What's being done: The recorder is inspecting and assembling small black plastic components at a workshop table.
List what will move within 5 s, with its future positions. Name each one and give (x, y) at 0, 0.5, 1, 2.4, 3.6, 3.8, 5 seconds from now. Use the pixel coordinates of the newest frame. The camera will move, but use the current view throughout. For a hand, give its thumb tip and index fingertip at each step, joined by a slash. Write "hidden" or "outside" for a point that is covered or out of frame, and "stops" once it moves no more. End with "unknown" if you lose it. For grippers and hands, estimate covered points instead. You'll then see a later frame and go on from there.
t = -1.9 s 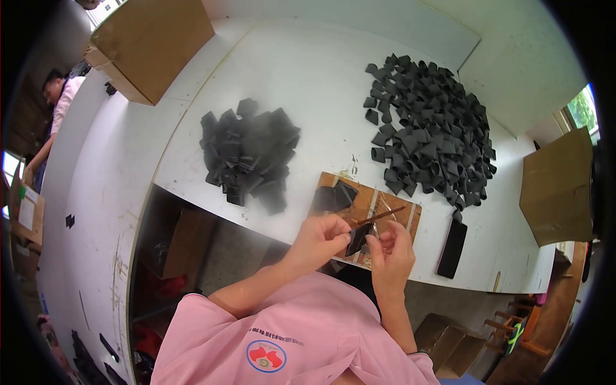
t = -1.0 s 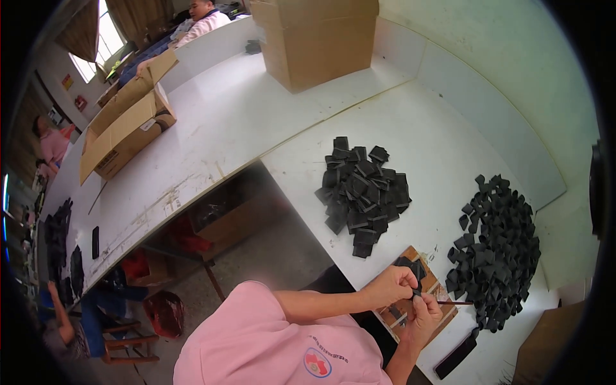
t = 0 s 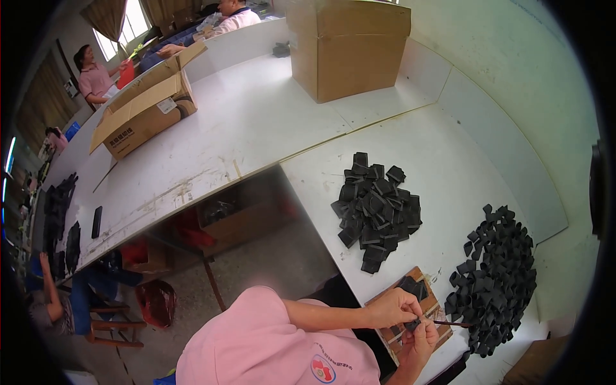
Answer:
black fabric sleeve: (412, 324) (405, 335) (399, 333) (453, 323) (452, 328) (454, 322) (461, 323)
left hand: (415, 320)/(418, 318) (411, 330)/(415, 328) (401, 259)/(410, 238) (452, 311)/(457, 310) (451, 324)/(463, 318) (454, 313)/(458, 311) (445, 316)/(442, 313)
right hand: (424, 323)/(419, 325) (416, 328)/(408, 328) (410, 335)/(405, 339) (463, 322)/(453, 326) (448, 329)/(460, 327) (444, 327)/(460, 323) (467, 328)/(461, 332)

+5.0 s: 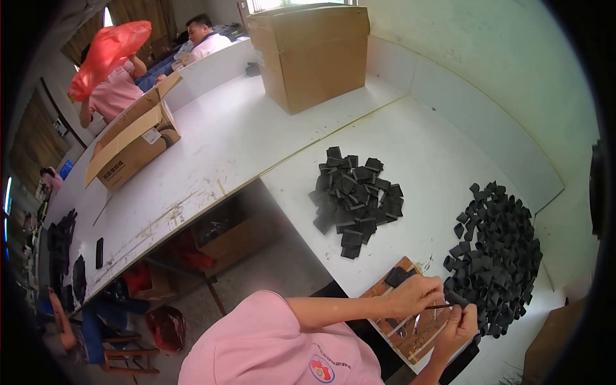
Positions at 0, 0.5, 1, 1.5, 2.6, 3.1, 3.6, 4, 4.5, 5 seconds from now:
black fabric sleeve: (409, 277) (409, 277) (409, 277) (409, 277) (407, 277) (409, 292) (422, 330) (416, 326) (416, 312) (430, 315)
left hand: (437, 295)/(434, 293) (378, 261)/(380, 255) (358, 210)/(358, 190) (348, 196)/(349, 175) (403, 276)/(404, 267) (402, 295)/(406, 282) (413, 314)/(416, 316) (408, 320)/(408, 321) (411, 307)/(414, 302) (423, 302)/(430, 297)
right hand: (464, 304)/(459, 309) (423, 317)/(417, 316) (407, 321)/(409, 320) (407, 320)/(409, 319) (403, 320)/(406, 318) (405, 318)/(411, 314) (421, 326)/(423, 320) (414, 323)/(424, 317) (416, 316)/(420, 314) (437, 314)/(429, 316)

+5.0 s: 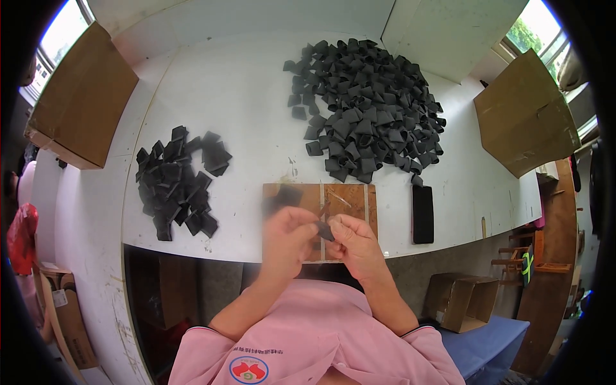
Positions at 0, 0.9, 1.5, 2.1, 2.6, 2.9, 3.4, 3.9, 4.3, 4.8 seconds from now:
black fabric sleeve: (325, 231) (320, 211) (309, 209) (314, 213) (321, 205) (316, 204) hidden hidden hidden hidden
black fabric sleeve: (290, 196) (290, 196) (290, 196) (290, 196) (290, 197) (290, 197) (290, 198) (309, 229) (337, 234) (332, 225)
left hand: (309, 223)/(311, 213) (316, 209)/(311, 179) (286, 202)/(289, 203) (306, 217)/(305, 207) (316, 208)/(317, 198) (314, 204)/(312, 198) (282, 194)/(280, 186) (300, 228)/(296, 229) (321, 232)/(322, 220) (320, 229)/(320, 229)
right hand: (335, 222)/(329, 230) (331, 208)/(340, 198) (319, 214)/(327, 203) (318, 218)/(324, 208) (320, 211)/(326, 205) (316, 209)/(322, 204) (367, 177)/(353, 187) (315, 233)/(316, 228) (342, 224)/(336, 217) (338, 224)/(346, 210)

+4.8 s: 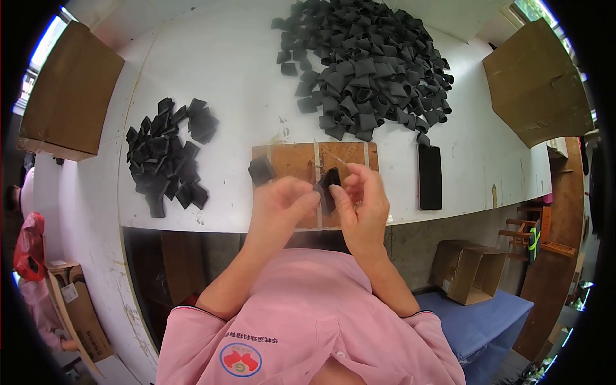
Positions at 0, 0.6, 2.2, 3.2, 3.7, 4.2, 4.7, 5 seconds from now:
black fabric sleeve: (328, 190) (331, 188) (325, 192) (306, 173) (302, 172) (294, 170) (312, 167) (304, 162)
left hand: (313, 195)/(313, 195) (324, 192)/(323, 187) (317, 188)/(318, 180) (295, 172)/(299, 156) (291, 166)/(293, 160) (273, 168)/(278, 169) (300, 168)/(297, 162) (295, 166)/(293, 162)
right hand: (333, 189)/(343, 172) (335, 193)/(338, 190) (339, 181)/(335, 187) (313, 159)/(318, 171) (297, 194)/(318, 164) (309, 176)/(315, 166) (309, 176)/(315, 169) (309, 165)/(318, 160)

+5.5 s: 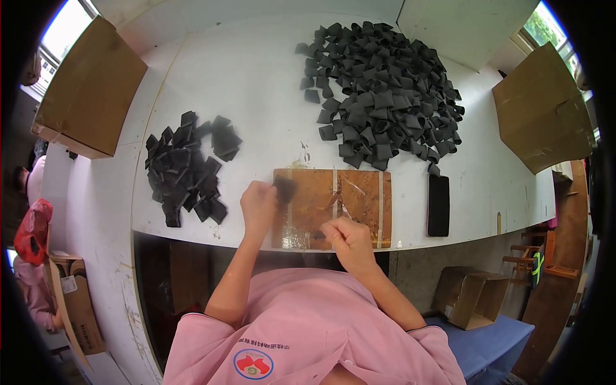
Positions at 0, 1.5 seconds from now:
black fabric sleeve: (284, 189) (332, 232)
left hand: (275, 192)/(271, 191) (325, 220)/(325, 222)
right hand: (326, 226)/(327, 225) (333, 223)/(338, 215)

